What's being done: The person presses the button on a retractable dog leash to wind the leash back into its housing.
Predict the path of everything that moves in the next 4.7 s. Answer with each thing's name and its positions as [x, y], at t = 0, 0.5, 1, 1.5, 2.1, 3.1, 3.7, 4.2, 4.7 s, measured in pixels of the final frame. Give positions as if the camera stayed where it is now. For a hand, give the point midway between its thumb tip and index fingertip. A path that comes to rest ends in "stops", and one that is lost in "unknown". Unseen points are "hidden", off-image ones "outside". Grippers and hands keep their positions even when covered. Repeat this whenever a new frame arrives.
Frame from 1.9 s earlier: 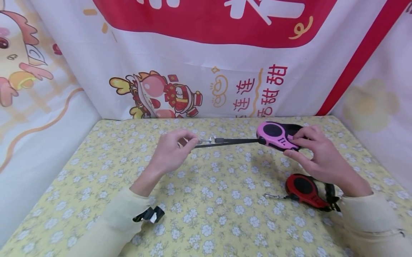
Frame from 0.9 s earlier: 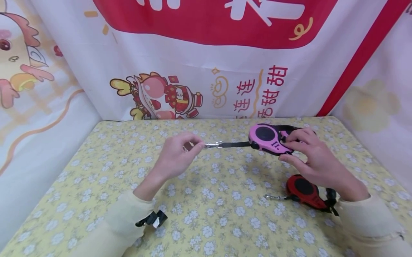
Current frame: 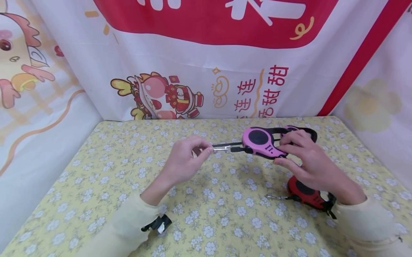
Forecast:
pink retractable dog leash: [265, 142] [263, 143] [263, 144] [273, 139] [301, 149] [308, 161] stops
left hand: [209, 150] [212, 152] [212, 152] [218, 151] [246, 160] [242, 159] [204, 144] [196, 146] [195, 138]
right hand: [273, 157] [272, 157] [271, 158] [277, 153] [307, 164] [313, 167] [305, 139] [301, 139] [300, 141]

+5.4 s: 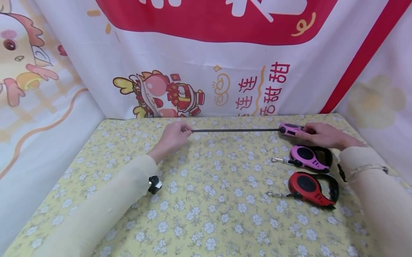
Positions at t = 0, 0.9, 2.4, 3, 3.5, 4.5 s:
pink retractable dog leash: [297, 131] [317, 131] [320, 126] [318, 126] [315, 126] [312, 125]
left hand: [189, 131] [181, 128] [167, 124] [168, 124] stops
right hand: [297, 136] [321, 141] [320, 140] [319, 141] [317, 141] [314, 140]

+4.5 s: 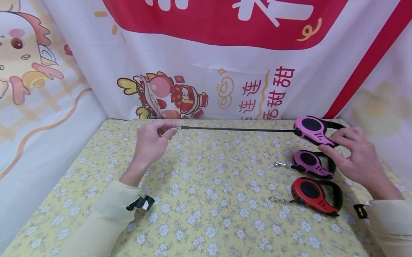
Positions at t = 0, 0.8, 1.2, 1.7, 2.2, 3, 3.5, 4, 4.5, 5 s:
pink retractable dog leash: [318, 131] [316, 132] [314, 132] [315, 132] [311, 133] [310, 133] [308, 134] [306, 134] [304, 135] [302, 135]
left hand: [174, 127] [173, 129] [173, 129] [174, 129] [176, 131] [178, 133] [180, 133] [180, 133] stops
right hand: [318, 145] [315, 146] [314, 146] [316, 148] [312, 147] [311, 147] [309, 147] [307, 148] [305, 149] [304, 150]

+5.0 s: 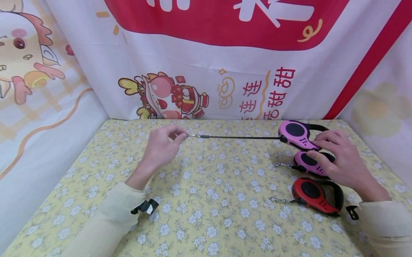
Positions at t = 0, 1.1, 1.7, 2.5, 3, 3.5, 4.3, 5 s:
pink retractable dog leash: [303, 136] [300, 136] [297, 137] [294, 139] [292, 139] [290, 140] [286, 142] [282, 144]
left hand: [183, 135] [187, 136] [192, 138] [194, 140] stops
right hand: [304, 150] [302, 150] [298, 151] [297, 152] [297, 154] [295, 155] [291, 157] [286, 157]

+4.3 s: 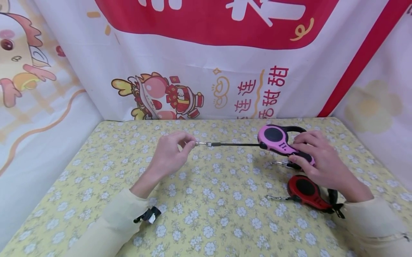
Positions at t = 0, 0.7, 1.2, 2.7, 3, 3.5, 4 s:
pink retractable dog leash: [281, 140] [276, 142] [272, 144] [266, 146] stops
right hand: [285, 155] [280, 155] [277, 158] [274, 161] stops

